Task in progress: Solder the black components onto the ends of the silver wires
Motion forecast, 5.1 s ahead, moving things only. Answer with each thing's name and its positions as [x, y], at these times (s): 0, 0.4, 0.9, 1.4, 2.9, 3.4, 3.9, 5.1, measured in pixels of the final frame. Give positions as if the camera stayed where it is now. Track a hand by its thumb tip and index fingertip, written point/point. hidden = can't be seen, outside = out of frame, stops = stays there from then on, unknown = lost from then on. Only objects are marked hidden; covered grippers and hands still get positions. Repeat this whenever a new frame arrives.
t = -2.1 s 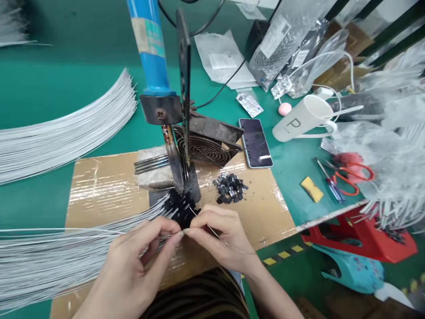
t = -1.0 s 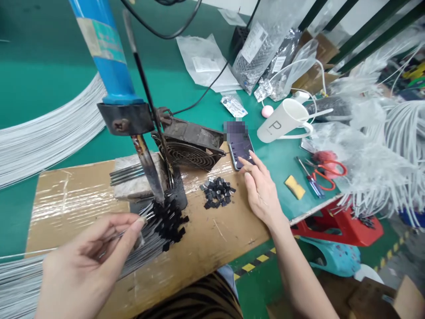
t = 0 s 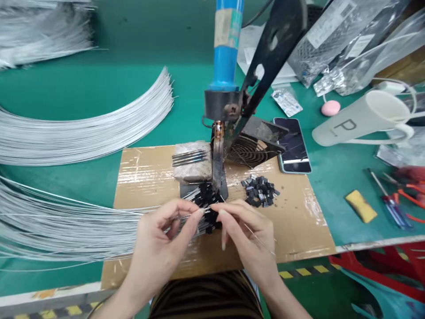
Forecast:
thin solder wire: [254, 234] [251, 235] [251, 234] [254, 233] [259, 225] [251, 234] [254, 232] [258, 232]
left hand: [200, 213]/[200, 217] [202, 214]/[203, 223] [203, 219]/[205, 229] [205, 222]/[206, 233] [201, 216]/[201, 220] [202, 220]/[205, 225] [204, 223]/[208, 230] [202, 217]/[203, 221]
right hand: [221, 213]/[211, 207] [214, 217]/[206, 213] [215, 220]/[210, 221] [217, 220]/[213, 225] [223, 214]/[212, 214] [214, 219]/[210, 221] [218, 220]/[216, 230] [232, 213]/[219, 214]

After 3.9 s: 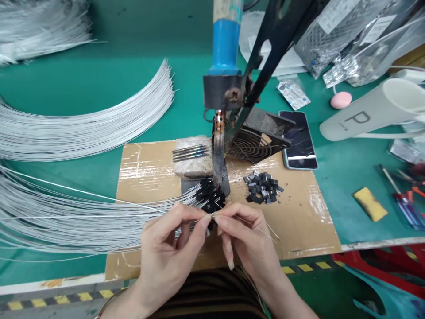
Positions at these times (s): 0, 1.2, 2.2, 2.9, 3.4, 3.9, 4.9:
thin solder wire: [256, 229] [260, 230] [282, 234] [269, 235] [265, 233] stops
left hand: [204, 219]/[208, 226] [202, 213]/[204, 217] [201, 210]/[204, 214] [203, 211]/[204, 214] [203, 212]/[203, 217] [202, 211]/[202, 216] [208, 216]/[211, 222]
right hand: [218, 217]/[217, 226] [233, 210]/[220, 210] [252, 201]/[251, 201] [228, 212]/[223, 212] [224, 213]/[219, 213] [226, 212]/[221, 212] [223, 209]/[217, 206]

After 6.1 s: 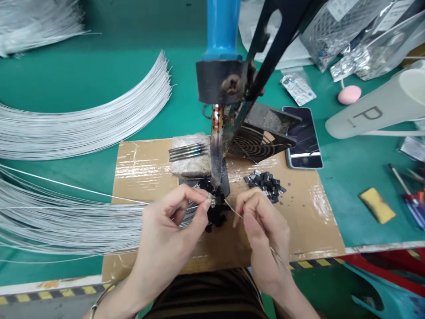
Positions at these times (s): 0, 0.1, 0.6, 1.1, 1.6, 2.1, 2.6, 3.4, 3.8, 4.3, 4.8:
pair of silver wires: [129, 199] [129, 198] [129, 193] [128, 190] [126, 190] stops
small black component: [212, 202] [213, 201] [213, 192] stops
left hand: [207, 204]/[207, 210] [207, 203]/[207, 208] [210, 194]/[209, 199] [211, 191]/[210, 196] [211, 191]/[210, 196] [209, 191]/[209, 196] stops
right hand: [247, 210]/[247, 230] [240, 209]/[242, 226] [232, 209]/[240, 221] [235, 206]/[242, 219] [235, 206]/[242, 220] [234, 205]/[241, 218] [233, 205]/[241, 218] [232, 207]/[240, 220] [231, 207]/[239, 220] stops

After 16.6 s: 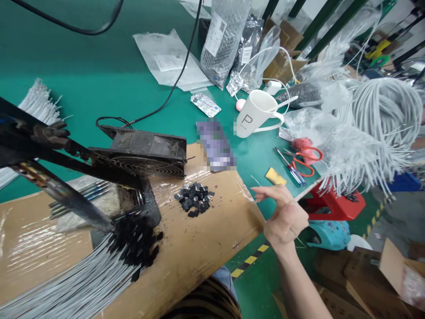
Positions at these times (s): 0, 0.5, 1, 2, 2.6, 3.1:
thin solder wire: [279, 213] [277, 223] [198, 268] [168, 280] [186, 252] [178, 273]
pair of silver wires: hidden hidden outside outside [79, 316] [81, 314]
right hand: [290, 204]/[255, 191] [270, 208]/[253, 213] [155, 290]/[157, 292] [129, 292]/[143, 308] [161, 247]/[164, 265] [157, 261]/[141, 277]

